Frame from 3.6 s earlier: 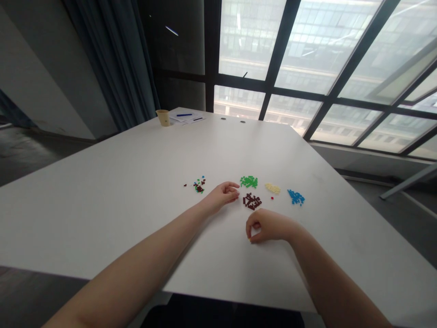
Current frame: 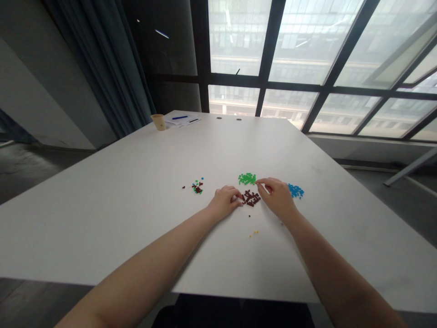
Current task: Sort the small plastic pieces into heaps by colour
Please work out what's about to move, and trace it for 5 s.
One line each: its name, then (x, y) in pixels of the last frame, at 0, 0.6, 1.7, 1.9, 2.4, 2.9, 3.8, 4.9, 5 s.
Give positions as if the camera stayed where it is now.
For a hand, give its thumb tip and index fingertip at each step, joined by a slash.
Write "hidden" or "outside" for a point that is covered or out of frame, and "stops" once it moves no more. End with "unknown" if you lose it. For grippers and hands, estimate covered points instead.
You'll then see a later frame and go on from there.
small blue bead: (202, 179) (203, 178) (242, 191) (242, 191) (250, 188) (291, 192) (291, 192) hidden hidden
left hand: (243, 204)/(243, 201) (205, 179)/(202, 179) (242, 193)/(244, 192) (242, 194)/(243, 193) (241, 194)/(243, 189) (235, 190)/(237, 187) (232, 187)/(233, 184) (200, 183)/(200, 185) (200, 181)/(200, 183)
right hand: (260, 185)/(255, 185) (262, 185)/(257, 185) (245, 194)/(244, 194) (245, 194)/(244, 193) (254, 189)/(253, 189) (292, 194)/(292, 193) (299, 196)/(290, 193) (277, 186)/(280, 192) (277, 186)/(279, 191)

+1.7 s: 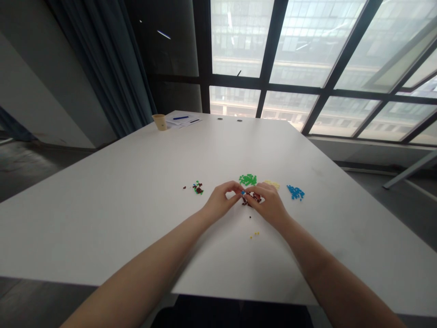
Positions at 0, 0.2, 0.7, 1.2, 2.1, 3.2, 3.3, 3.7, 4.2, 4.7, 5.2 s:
small blue bead: (243, 192) (244, 192) (252, 189) (292, 193) (292, 193) hidden hidden hidden hidden hidden hidden
dark brown bead: hidden hidden hidden hidden hidden hidden hidden (234, 186) (244, 196) (243, 196) (261, 204)
left hand: (243, 194)/(244, 193) (243, 195)/(244, 194) (242, 195)/(244, 190) (236, 191)/(238, 188) (232, 188)/(234, 185) (201, 183)/(200, 185) (200, 181)/(201, 184) (234, 186)/(236, 185) (242, 197)/(241, 195) (241, 195)/(240, 193) (201, 184)/(200, 183)
right hand: (246, 195)/(244, 195) (246, 195)/(245, 194) (255, 190)/(253, 190) (293, 195)/(293, 195) (300, 197)/(290, 194) (278, 187)/(280, 193) (277, 187)/(280, 192) (264, 185)/(265, 191) (246, 199)/(244, 195) (248, 197)/(245, 197) (263, 204)/(262, 205)

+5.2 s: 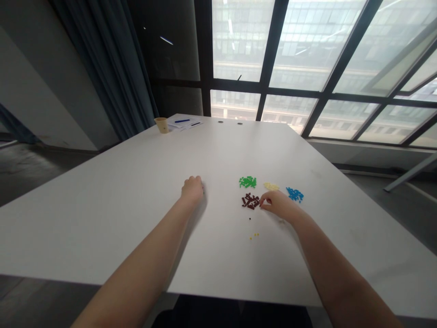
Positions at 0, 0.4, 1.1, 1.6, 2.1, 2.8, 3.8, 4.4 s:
dark brown bead: hidden hidden (203, 180) (229, 189) (242, 196) (243, 195) (259, 207) (258, 207)
left hand: (201, 186)/(201, 185) (198, 187)/(202, 185) (199, 184)/(204, 182) (229, 188)/(228, 182) (242, 199)/(244, 191) (242, 197)/(240, 185) (220, 184)/(220, 181) (203, 186)/(208, 186)
right hand: (262, 205)/(261, 207) (265, 202)/(263, 204) (268, 205)/(263, 207) (258, 195)/(254, 196) (247, 197)/(243, 197) (249, 196)/(247, 198) (263, 209)/(262, 209) (262, 205)/(260, 206)

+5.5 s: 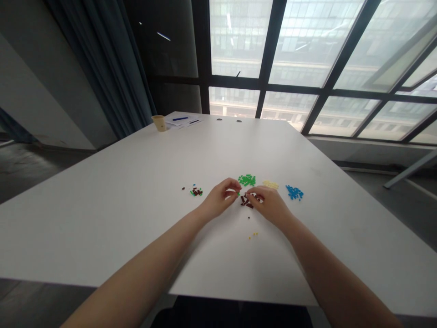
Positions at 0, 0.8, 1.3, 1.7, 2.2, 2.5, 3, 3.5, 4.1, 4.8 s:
pale yellow bead: (239, 193) (242, 193) (245, 193) (258, 186) (260, 181) hidden hidden hidden hidden hidden
small blue bead: (194, 185) (194, 185) (194, 185) hidden hidden hidden hidden (244, 195) stops
left hand: (238, 195)/(240, 189) (241, 194)/(242, 191) (235, 190)/(237, 185) (202, 186)/(203, 185) (198, 188)/(204, 185) (199, 183)/(206, 182) (242, 198)/(243, 202) (242, 197)/(244, 200) (244, 197)/(245, 197) (244, 197)/(245, 196)
right hand: (251, 195)/(246, 198) (244, 195)/(240, 197) (248, 193)/(247, 194) (261, 185)/(259, 187) (261, 179)/(261, 181) (275, 180)/(275, 181) (243, 200)/(239, 204) (243, 200)/(241, 203) (246, 198)/(245, 203) (245, 197)/(245, 197)

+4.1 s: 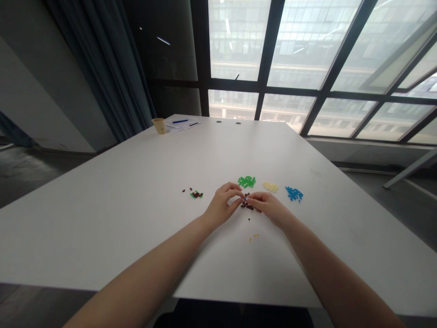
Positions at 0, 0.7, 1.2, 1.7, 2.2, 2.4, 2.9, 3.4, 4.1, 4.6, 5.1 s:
small blue bead: (244, 198) (245, 196) (303, 191) (303, 194) hidden hidden hidden hidden hidden hidden hidden
dark brown bead: (190, 190) (190, 190) hidden hidden hidden hidden hidden (202, 185) (242, 198) (243, 200) (263, 205)
left hand: (243, 199)/(245, 199) (243, 198)/(245, 198) (201, 187)/(202, 186) (196, 190)/(199, 187) (190, 192)/(193, 190) (192, 193)/(196, 191) (197, 196)/(199, 196) (203, 188)/(205, 186) (243, 199)/(243, 194) (245, 201)/(244, 200) (189, 188)/(190, 183)
right hand: (246, 199)/(245, 204) (245, 199)/(245, 199) (305, 191)/(307, 192) (307, 196)/(306, 195) (292, 185)/(288, 185) (284, 188)/(281, 188) (283, 188)/(280, 188) (283, 188)/(280, 188) (257, 195)/(252, 193) (246, 203)/(242, 201) (265, 205)/(263, 205)

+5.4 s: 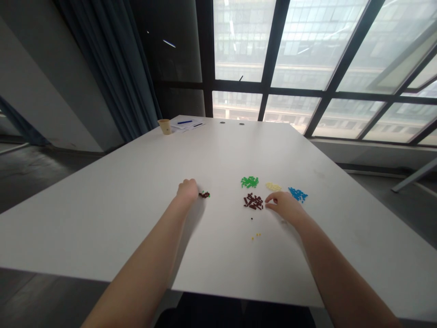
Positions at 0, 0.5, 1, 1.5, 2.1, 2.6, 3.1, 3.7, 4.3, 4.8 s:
dark brown bead: hidden hidden (240, 193) (248, 199) (251, 199) (248, 202) (247, 203) (273, 203) (265, 206) (265, 206)
left hand: (196, 193)/(196, 190) (198, 188)/(201, 186) (239, 194)/(235, 187) (247, 200)/(242, 194) (248, 210)/(248, 197) (248, 203)/(247, 197) (250, 205)/(248, 200) (212, 187)/(211, 185) (202, 194)/(204, 193) (201, 194)/(201, 196)
right hand: (267, 205)/(265, 204) (267, 201)/(267, 204) (258, 197)/(256, 199) (255, 197)/(252, 199) (257, 196)/(253, 198) (251, 204)/(247, 205) (249, 207)/(246, 208) (277, 203)/(274, 203) (272, 206)/(270, 207) (266, 201)/(268, 205)

